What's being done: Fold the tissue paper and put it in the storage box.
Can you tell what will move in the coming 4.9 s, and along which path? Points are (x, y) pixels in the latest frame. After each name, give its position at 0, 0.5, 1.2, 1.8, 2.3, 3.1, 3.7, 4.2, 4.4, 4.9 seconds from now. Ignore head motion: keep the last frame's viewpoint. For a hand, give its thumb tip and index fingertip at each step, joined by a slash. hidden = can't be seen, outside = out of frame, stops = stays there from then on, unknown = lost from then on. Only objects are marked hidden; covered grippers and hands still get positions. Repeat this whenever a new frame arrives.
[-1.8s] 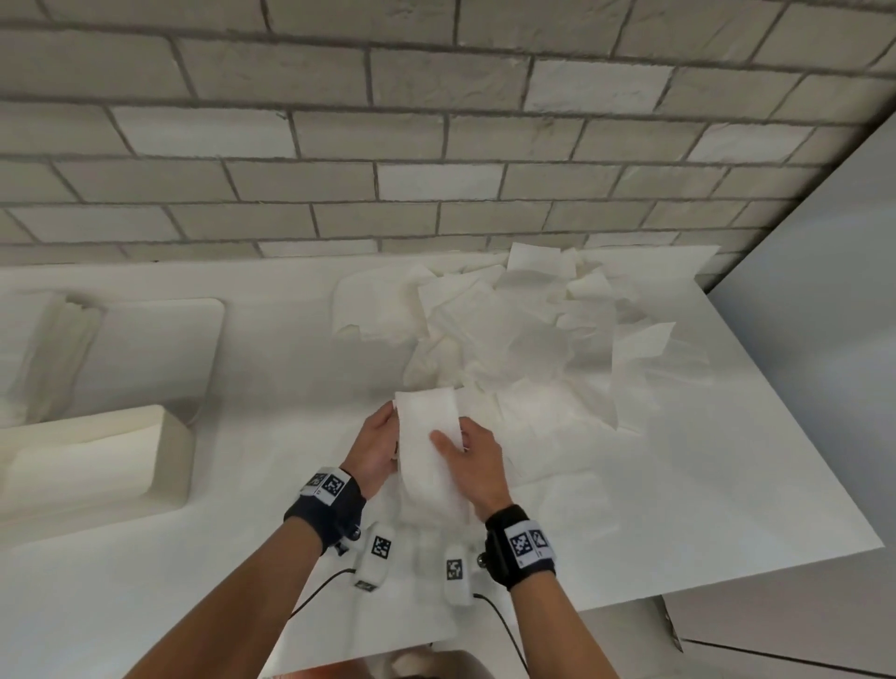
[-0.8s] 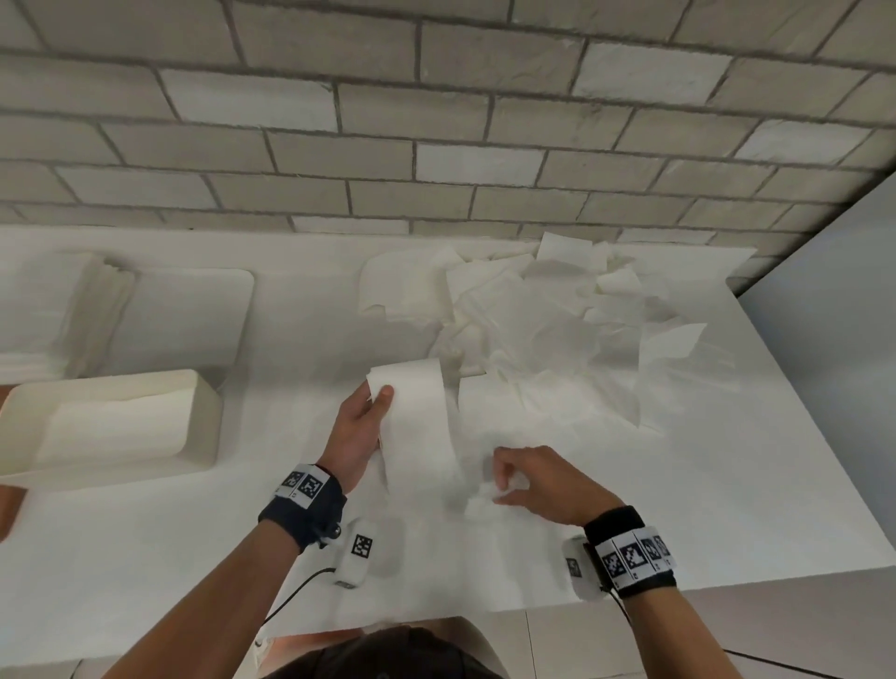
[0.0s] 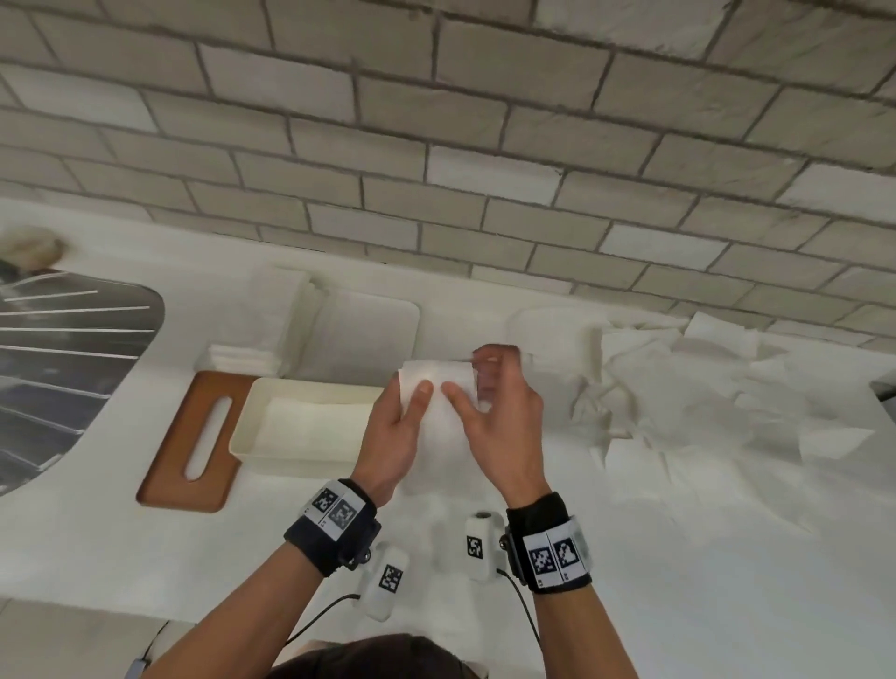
white tissue sheet: (438, 420) (321, 379) (322, 433) (316, 429) stops
white tissue sheet: hidden hidden hidden hidden hidden hidden (672, 389) (643, 469) (652, 464) (635, 411)
left hand: (421, 381)/(433, 374) (262, 359)/(234, 341) (277, 433)/(291, 437) (394, 415)/(394, 415) (584, 486)/(572, 500) (521, 478)/(520, 476) (532, 482)/(510, 450) (631, 418)/(610, 399) (634, 416)/(609, 378) (623, 380)/(616, 379)
right hand: (446, 384)/(479, 358) (367, 411)/(401, 386) (341, 437)/(348, 438) (469, 433)/(467, 427) (628, 480)/(630, 472) (640, 416)/(674, 391) (686, 389)/(689, 374) (654, 449)/(636, 414) (674, 452)/(660, 426) (725, 442)/(731, 450)

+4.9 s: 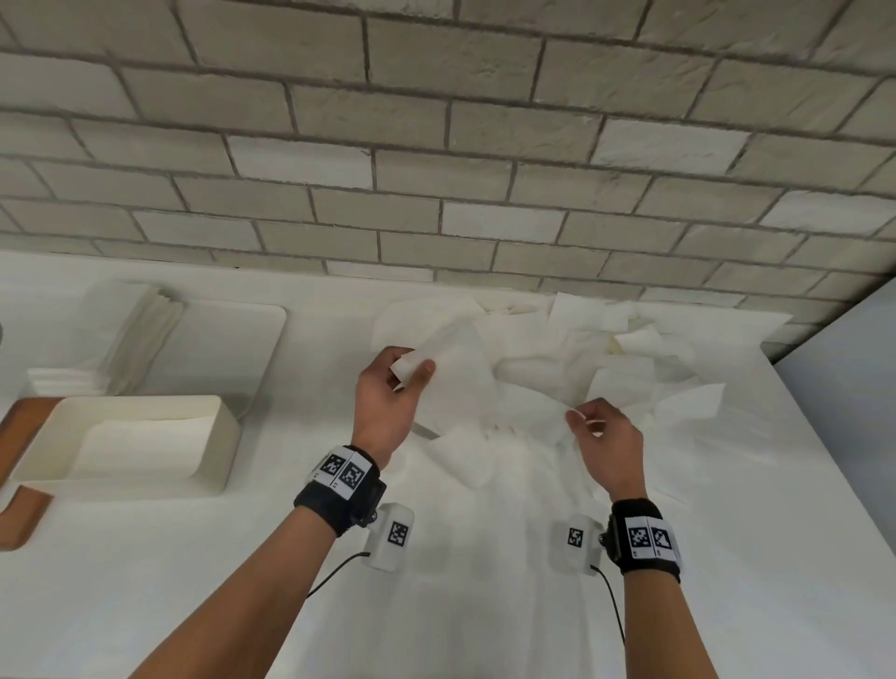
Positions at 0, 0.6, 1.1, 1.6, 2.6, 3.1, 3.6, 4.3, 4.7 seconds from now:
white tissue sheet: (462, 392) (212, 371) outside outside (163, 568) (194, 567) (73, 451) (111, 449) (111, 449)
left hand: (428, 360)/(420, 359) (171, 333)/(150, 328) outside outside (129, 569)/(116, 549) (173, 579)/(150, 546) (28, 444)/outside (100, 434)/(91, 416) (359, 499)/(330, 468)
right hand: (571, 415)/(577, 423) (369, 392)/(356, 394) (99, 385)/(103, 369) (2, 374)/(44, 352) (220, 568)/(246, 535) (243, 576)/(273, 519) (179, 448)/(190, 413) (244, 428)/(242, 414) (448, 469)/(402, 432)

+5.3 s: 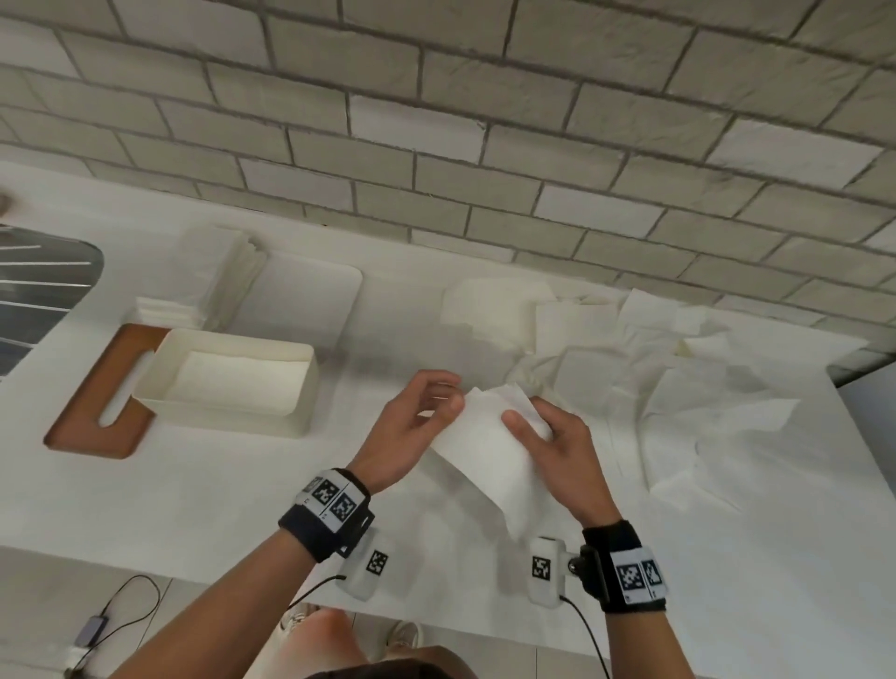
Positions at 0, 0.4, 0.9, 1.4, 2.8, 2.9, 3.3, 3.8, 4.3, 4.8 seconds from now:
white tissue sheet: (490, 451) (488, 452) (376, 423) (225, 360) (404, 438) (404, 473) (338, 466) (212, 417) (163, 337) (225, 355)
left hand: (464, 397)/(458, 387) (454, 422)/(440, 413) (361, 356)/(349, 354) (199, 296)/(173, 332) (377, 459)/(366, 424) (376, 439)/(363, 400) (314, 384)/(317, 368) (147, 312)/(177, 324) (110, 264)/(100, 267) (160, 319)/(147, 326)
right hand: (509, 413)/(508, 425) (547, 394)/(542, 431) (379, 382)/(379, 382) (223, 323)/(242, 347) (410, 462)/(419, 445) (392, 459)/(400, 452) (314, 447)/(332, 378) (203, 389)/(223, 336) (187, 364)/(204, 376) (260, 333)/(288, 361)

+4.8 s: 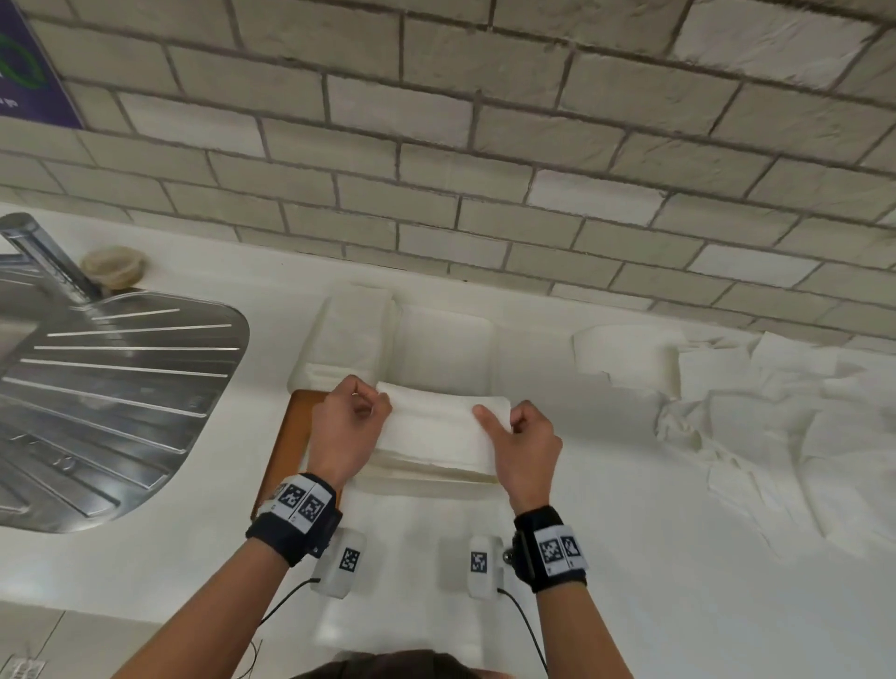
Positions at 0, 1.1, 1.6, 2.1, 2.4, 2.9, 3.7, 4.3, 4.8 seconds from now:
white tissue sheet: (437, 428) (425, 449) (425, 449) (425, 449) (425, 449) (425, 449) hidden hidden hidden
white tissue sheet: hidden (758, 486) (810, 479) (781, 490) (757, 455) (773, 424) (435, 410) (334, 357) (455, 392)
white tissue sheet: hidden hidden hidden (885, 470) outside outside (537, 438) (417, 442) (430, 455)
left hand: (383, 398)/(375, 407) (598, 506)/(615, 508) (803, 504)/(777, 427) (766, 440)/(749, 424) (732, 421)/(725, 426) (780, 393)/(753, 404) (416, 364)/(402, 342) (331, 345)/(324, 334) (435, 361)/(469, 355)
right hand: (479, 407)/(512, 434) (747, 515)/(754, 496) (805, 483)/(818, 482) (847, 456)/(847, 456) (867, 424)/(871, 421) (859, 458)/(858, 447) (517, 391)/(530, 367) (477, 443)/(463, 401) (521, 373)/(523, 349)

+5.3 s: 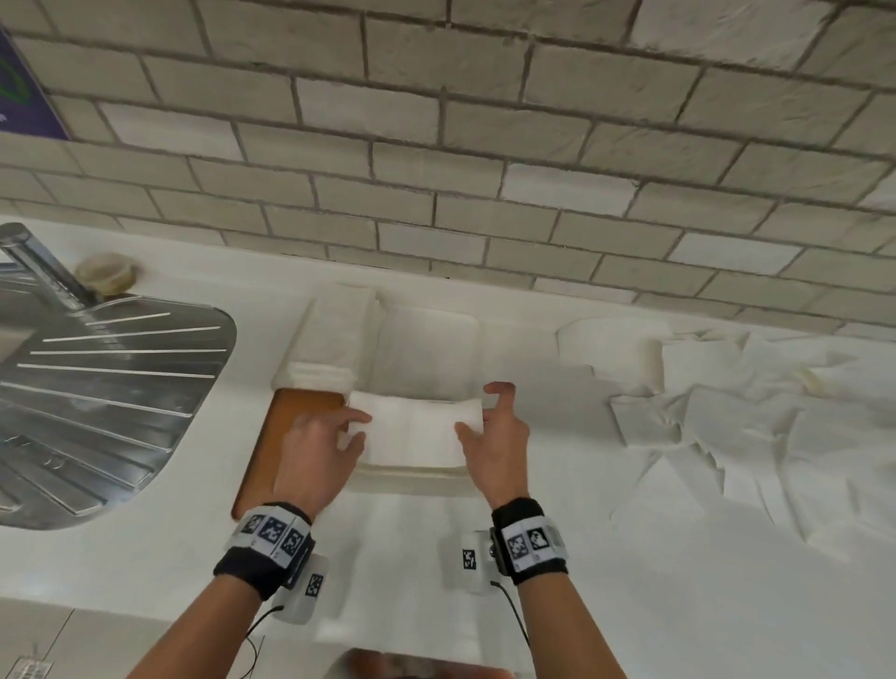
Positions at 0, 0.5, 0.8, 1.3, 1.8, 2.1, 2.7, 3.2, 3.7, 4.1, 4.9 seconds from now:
white tissue sheet: (416, 430) (439, 445) (439, 445) (439, 445) hidden hidden hidden hidden hidden hidden hidden
white tissue sheet: (661, 497) (681, 484) (664, 497) (689, 452) (551, 424) (460, 438) (426, 446) (414, 465) hidden hidden hidden
white tissue sheet: (644, 420) (644, 420) (644, 420) (647, 410) (650, 401) (635, 390) (529, 397) (484, 452) (503, 414) (508, 412) (414, 441)
white tissue sheet: hidden hidden hidden hidden hidden hidden hidden hidden (470, 431) (413, 406) (351, 397)
left hand: (359, 439)/(370, 425) (450, 471)/(459, 459) (597, 528)/(609, 499) (652, 449)/(626, 403) (519, 412)/(526, 400) (408, 442)/(421, 430) (376, 444)/(381, 428) (461, 372)/(469, 412) (478, 407)/(483, 406) (400, 385)/(406, 373) (322, 367)/(326, 382)
right hand: (464, 424)/(485, 391) (614, 518)/(628, 495) (649, 540)/(655, 536) (697, 452)/(690, 455) (647, 430)/(646, 409) (625, 396)/(631, 390) (559, 394)/(578, 364) (517, 413)/(518, 402) (492, 408)/(495, 398) (520, 425)/(523, 401) (456, 445)/(458, 409)

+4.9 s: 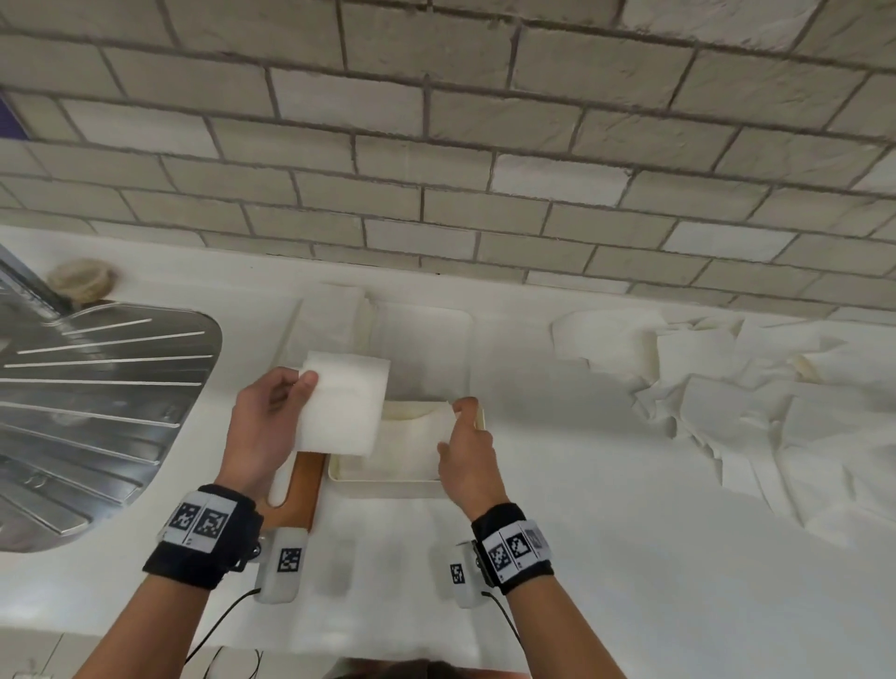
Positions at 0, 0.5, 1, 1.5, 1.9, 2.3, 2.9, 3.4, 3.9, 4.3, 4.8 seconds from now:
white tissue sheet: (342, 403) (381, 410) (423, 369) (418, 381) (408, 402) (408, 385) (410, 365) (387, 394) (415, 439) (413, 447) (425, 452)
left hand: (311, 374)/(315, 389) (355, 374)/(355, 383) (385, 391)/(392, 373) (402, 381)/(417, 364) (362, 343)/(377, 360) (378, 348)/(381, 380) (368, 331)/(384, 337) (392, 364)/(358, 335) (377, 430)/(385, 389) (368, 429)/(367, 417) (399, 442)/(411, 423)
right hand: (453, 447)/(453, 409) (413, 392)/(421, 373) (449, 377)/(450, 368) (459, 376)/(464, 373) (460, 397)/(449, 377) (439, 378)/(449, 368) (466, 357)/(450, 342) (397, 426)/(435, 362) (477, 442)/(455, 404) (471, 430)/(455, 419) (466, 430)/(465, 419)

